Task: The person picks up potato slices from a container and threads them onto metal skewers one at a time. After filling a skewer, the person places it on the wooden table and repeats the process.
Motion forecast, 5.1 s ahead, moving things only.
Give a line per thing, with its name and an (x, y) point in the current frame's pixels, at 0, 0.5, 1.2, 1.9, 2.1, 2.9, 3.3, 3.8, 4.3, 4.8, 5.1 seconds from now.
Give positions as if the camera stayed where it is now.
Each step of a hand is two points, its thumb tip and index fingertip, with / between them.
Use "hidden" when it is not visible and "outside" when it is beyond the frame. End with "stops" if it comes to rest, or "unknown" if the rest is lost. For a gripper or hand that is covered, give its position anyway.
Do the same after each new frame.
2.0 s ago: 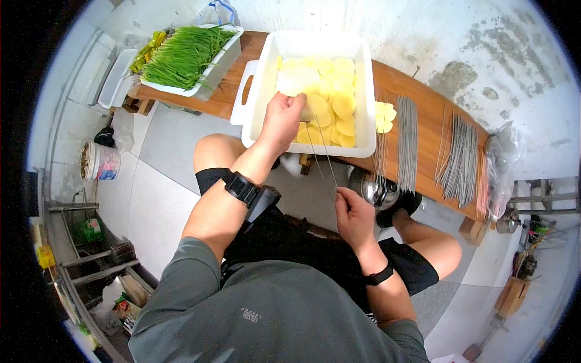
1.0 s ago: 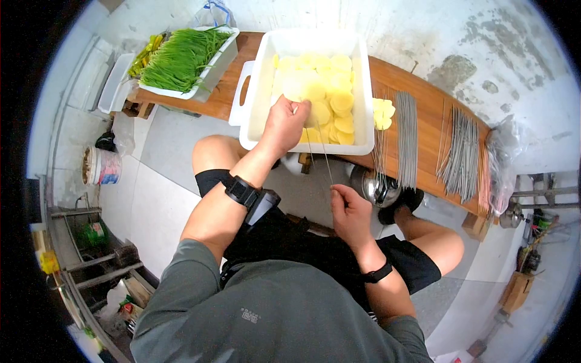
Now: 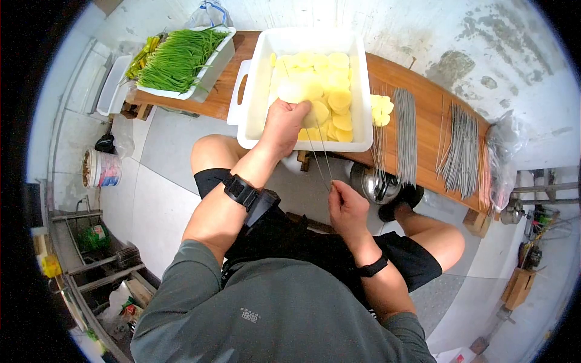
double metal skewer with potato slices: (311, 114) (321, 120) (320, 122) (324, 125) (323, 126) (326, 125) (325, 125) (332, 136) (326, 133) (332, 131) (338, 128)
left hand: (310, 100)/(316, 91) (319, 107)/(325, 91) (319, 104)/(324, 89) (322, 110)/(327, 97) (308, 87)/(322, 84) (315, 86)/(327, 86) (315, 83)/(327, 85) (327, 101)/(339, 103) (319, 97)/(331, 102) (335, 122)/(335, 117) (338, 117)/(343, 114)
right hand: (333, 186)/(335, 180) (338, 185)/(338, 179) (339, 186)/(338, 182) (341, 181)/(341, 175) (342, 182)/(343, 174) (342, 180)/(343, 173) (342, 181)/(344, 173) (341, 174)/(342, 168) (336, 182)/(338, 177) (337, 180)/(336, 181) (340, 174)/(339, 175)

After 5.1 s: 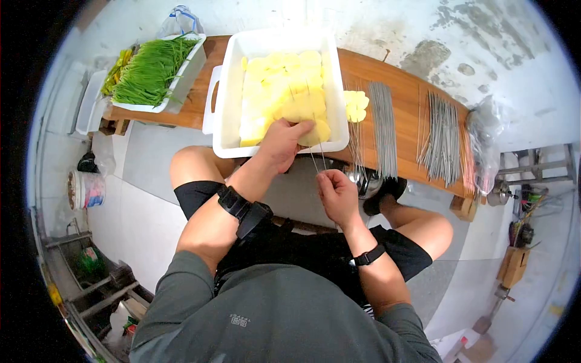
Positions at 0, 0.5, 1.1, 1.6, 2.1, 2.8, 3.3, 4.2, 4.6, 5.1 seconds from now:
double metal skewer with potato slices: (313, 128) (310, 124) (374, 102) (358, 110) stops
left hand: (311, 119)/(316, 114) (304, 117)/(310, 111) (267, 84)/(268, 89) (254, 122)/(252, 118) (251, 136)/(251, 130) (264, 124)/(265, 124) (256, 129)/(254, 121) (259, 117)/(259, 110) (269, 115)/(267, 104) (266, 99)/(266, 100)
right hand: (318, 175)/(317, 176) (317, 170)/(317, 173) (373, 127)/(371, 137) (385, 127)/(391, 128) (385, 136)/(392, 135) (390, 133)/(393, 134) stops

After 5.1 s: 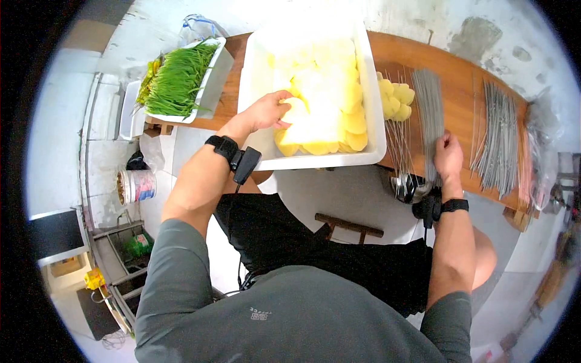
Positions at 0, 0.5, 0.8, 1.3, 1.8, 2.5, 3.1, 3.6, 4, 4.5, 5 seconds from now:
thin metal skewer: (443, 127) (446, 128) (342, 160) (324, 167) (332, 168) (334, 177) (341, 183) (340, 186) (342, 186) (380, 180) (385, 174)
small round potato slice: (292, 110) (297, 110) (285, 105) (284, 115) (284, 116) (286, 115) (300, 123) (307, 122) (312, 127) (376, 153) (382, 152)
left hand: (291, 104)/(294, 103) (284, 102)/(285, 102) (280, 104)/(286, 100) (281, 116)/(287, 110) (283, 113)/(292, 109) (290, 116)/(295, 109) (300, 118)/(301, 110) (306, 119)/(305, 110) (312, 122)/(309, 114) (298, 103)/(296, 105) (298, 105)/(289, 104)
right hand: (441, 135)/(443, 137) (447, 141)/(448, 133) (354, 180)/(354, 172) (337, 197)/(337, 187) (342, 199)/(343, 190) (343, 206)/(343, 195) (343, 202)/(344, 194) (343, 202)/(342, 197) (345, 198)/(343, 194) (380, 176)/(375, 173) (388, 175)/(383, 172)

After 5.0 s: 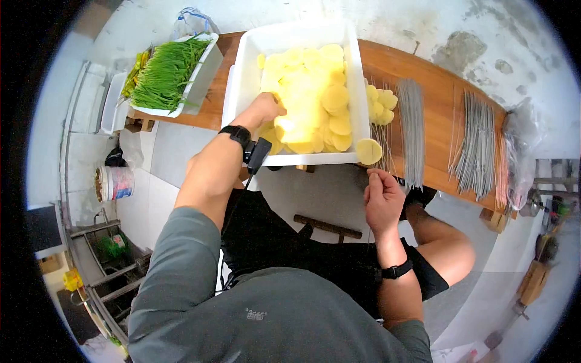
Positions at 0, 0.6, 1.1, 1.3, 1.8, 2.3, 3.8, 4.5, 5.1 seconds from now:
thin metal skewer: (369, 172) (337, 181) (332, 188) (334, 193) (329, 198) (330, 197) (328, 193) (331, 188) (332, 185)
small round potato slice: (368, 152) (329, 162) (321, 176) (325, 178) (323, 185) (324, 185) (319, 177) (322, 172) (323, 171)
large round potato slice: (284, 109) (284, 109) (279, 121) (276, 116) (280, 117) (281, 116) (304, 139) (309, 141) (311, 139)
left hand: (285, 105)/(276, 104) (288, 107)/(286, 93) (282, 119)/(292, 110) (278, 118)/(285, 110) (286, 119)/(289, 113) (287, 118)/(292, 113) (307, 137)/(306, 125) (315, 145)/(312, 129) (319, 148)/(321, 127)
right hand: (373, 173)/(368, 171) (340, 184)/(336, 181) (331, 198)/(329, 194) (334, 202)/(330, 198) (334, 206)/(330, 203) (332, 208)/(330, 201) (326, 197)/(322, 194) (331, 191)/(325, 189) (332, 188)/(326, 185)

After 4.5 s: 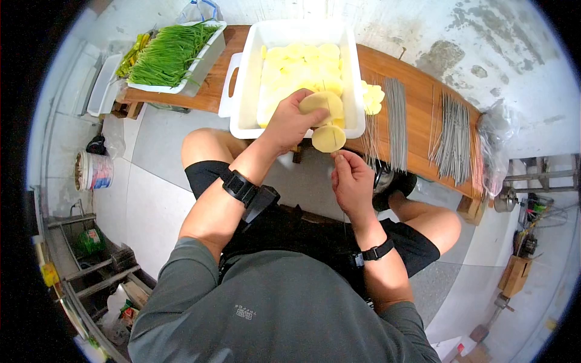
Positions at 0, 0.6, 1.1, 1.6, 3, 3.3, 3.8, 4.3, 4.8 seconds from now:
thin metal skewer: (337, 152) (338, 149) (339, 151) (334, 150) (294, 127) (294, 125) (288, 110) stops
small round potato slice: (329, 138) (330, 136) (331, 139) (328, 136) (299, 110) (296, 102) (286, 90) stops
large round potato slice: (321, 108) (323, 107) (324, 109) (321, 108) (294, 86) (284, 80) (274, 62) stops
thin metal skewer: hidden hidden hidden hidden (397, 124) (392, 125) (314, 127) (311, 134) (311, 134)
left hand: (328, 110)/(324, 100) (331, 112)/(331, 99) (332, 116)/(331, 105) (328, 110)/(328, 104) (295, 92)/(303, 85) (293, 86)/(300, 80) (284, 70)/(291, 65) (283, 67)/(288, 59) (284, 68)/(288, 59)
right hand: (337, 154)/(330, 154) (339, 151)/(332, 150) (338, 151)/(332, 154) (336, 156)/(331, 154) (398, 126)/(403, 129) (390, 130)/(390, 128) (336, 182)/(335, 171) (333, 185)/(333, 177) (333, 188)/(332, 176)

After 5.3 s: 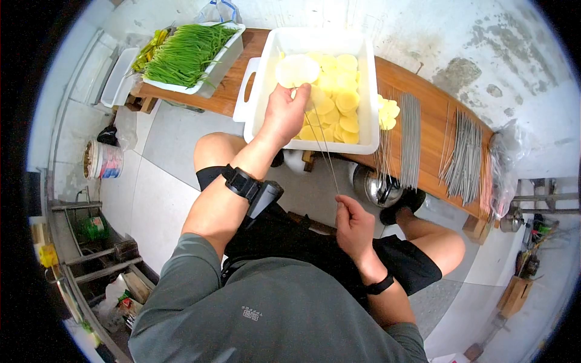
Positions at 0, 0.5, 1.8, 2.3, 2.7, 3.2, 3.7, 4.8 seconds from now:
thin metal skewer: (309, 124) (311, 125) (325, 136) (333, 141) (335, 145) (337, 147) (339, 149) (337, 156)
small round potato slice: (310, 102) (317, 103) (327, 111) (337, 121) (337, 122) (339, 129) (339, 136) (343, 151)
large round potato slice: (298, 71) (301, 74) (316, 83) (326, 91) (328, 92) (333, 101) (333, 108) (341, 121)
thin metal skewer: (326, 148) (327, 148) (334, 140) (341, 143) (342, 145) (345, 145) (346, 148) (349, 155)
left hand: (308, 82)/(307, 72) (310, 86)/(310, 77) (324, 97)/(334, 85) (333, 106)/(340, 88) (335, 105)/(343, 91) (338, 115)/(345, 103) (324, 90)/(338, 89) (337, 104)/(344, 107)
right hand: (342, 202)/(340, 196) (340, 201)/(339, 195) (340, 188)/(341, 181) (345, 186)/(345, 180) (347, 187)/(345, 182) (351, 179)/(348, 175) (351, 181)/(352, 173) (349, 173)/(349, 168)

